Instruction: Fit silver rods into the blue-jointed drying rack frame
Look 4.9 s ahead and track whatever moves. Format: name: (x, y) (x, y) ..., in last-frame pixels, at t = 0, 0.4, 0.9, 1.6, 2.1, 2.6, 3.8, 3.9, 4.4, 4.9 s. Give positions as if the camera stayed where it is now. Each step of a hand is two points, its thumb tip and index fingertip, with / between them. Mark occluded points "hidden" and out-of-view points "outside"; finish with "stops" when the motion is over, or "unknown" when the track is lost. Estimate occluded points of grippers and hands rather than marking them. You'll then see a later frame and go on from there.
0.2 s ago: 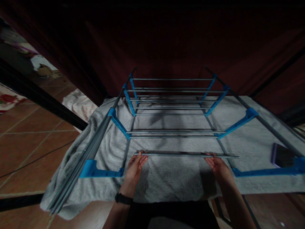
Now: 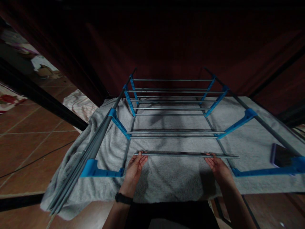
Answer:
left hand: (143, 152)/(139, 156) (143, 152)/(140, 155) (143, 153)/(139, 157) (143, 154)/(139, 156) (143, 154)/(140, 156) (143, 154)/(139, 157) (135, 154)/(136, 154) (134, 154)/(135, 154) (137, 154)/(135, 155) (140, 155)/(138, 155)
right hand: (212, 157)/(212, 156) (212, 157)/(212, 156) (213, 156)/(213, 157) (213, 157)/(213, 156) (213, 157)/(213, 156) (212, 156)/(214, 157) (219, 156)/(220, 155) (219, 155)/(220, 155) (218, 151)/(220, 154) (218, 150)/(221, 154)

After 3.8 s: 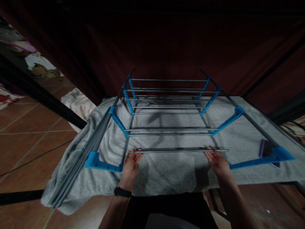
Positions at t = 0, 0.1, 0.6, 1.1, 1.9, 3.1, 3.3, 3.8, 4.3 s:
bunch of thin silver rods: (179, 150) (179, 150) (177, 149) (176, 149) (172, 149) (172, 149) (173, 149) (177, 149) (180, 149)
left hand: (134, 151)/(134, 151) (132, 151)/(134, 150) (135, 151)/(133, 151) (139, 151)/(136, 151) (134, 151)/(133, 149) (135, 150)/(134, 150) (139, 150)/(136, 152) (136, 149)/(130, 148) (141, 154)/(137, 150)
right hand: (212, 152)/(213, 150) (213, 150)/(214, 150) (212, 146)/(214, 150) (212, 146)/(214, 149) (209, 147)/(216, 149) (212, 146)/(218, 150) (212, 146)/(216, 148) (213, 145)/(217, 149) (215, 146)/(216, 148)

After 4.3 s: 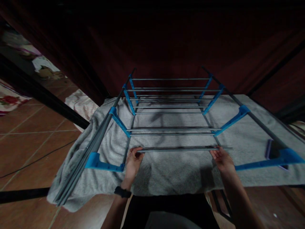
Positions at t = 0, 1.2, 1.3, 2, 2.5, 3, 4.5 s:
bunch of thin silver rods: (181, 149) (181, 151) (181, 151) (182, 150) (180, 150) (176, 150) (173, 147)
left hand: (142, 154)/(138, 150) (144, 158)/(150, 152) (144, 158)/(150, 151) (146, 158)/(151, 151) (142, 155)/(146, 151) (139, 152)/(137, 149) (136, 150)/(133, 150)
right hand: (218, 147)/(219, 148) (215, 149)/(219, 151) (215, 150)/(218, 150) (217, 148)/(219, 150) (216, 148)/(219, 150) (215, 148)/(218, 150) (213, 141)/(215, 145)

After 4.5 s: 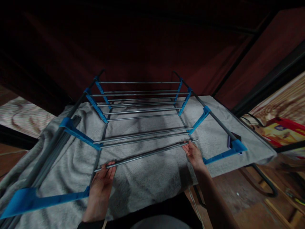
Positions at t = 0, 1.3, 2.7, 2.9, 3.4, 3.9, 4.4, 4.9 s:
left hand: (109, 166)/(105, 166) (121, 165)/(118, 164) (104, 166)/(101, 168) (104, 165)/(101, 169) (104, 166)/(102, 169) (106, 167)/(103, 167) (107, 166)/(103, 167) (111, 166)/(107, 166)

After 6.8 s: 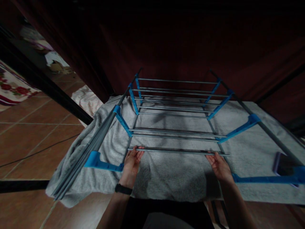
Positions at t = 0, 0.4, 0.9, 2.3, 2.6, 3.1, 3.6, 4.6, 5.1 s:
left hand: (136, 149)/(135, 148) (134, 150)/(132, 148) (135, 149)/(131, 148) (133, 147)/(131, 148) (134, 150)/(131, 148) (141, 149)/(138, 149) (147, 150)/(143, 151) (138, 149)/(138, 148) (134, 149)/(133, 148)

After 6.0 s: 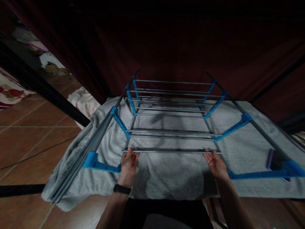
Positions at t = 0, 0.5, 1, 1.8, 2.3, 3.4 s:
left hand: (131, 149)/(131, 151) (131, 149)/(131, 151) (128, 150)/(131, 150) (131, 152)/(131, 150) (132, 151)/(132, 149) (139, 149)/(137, 149)

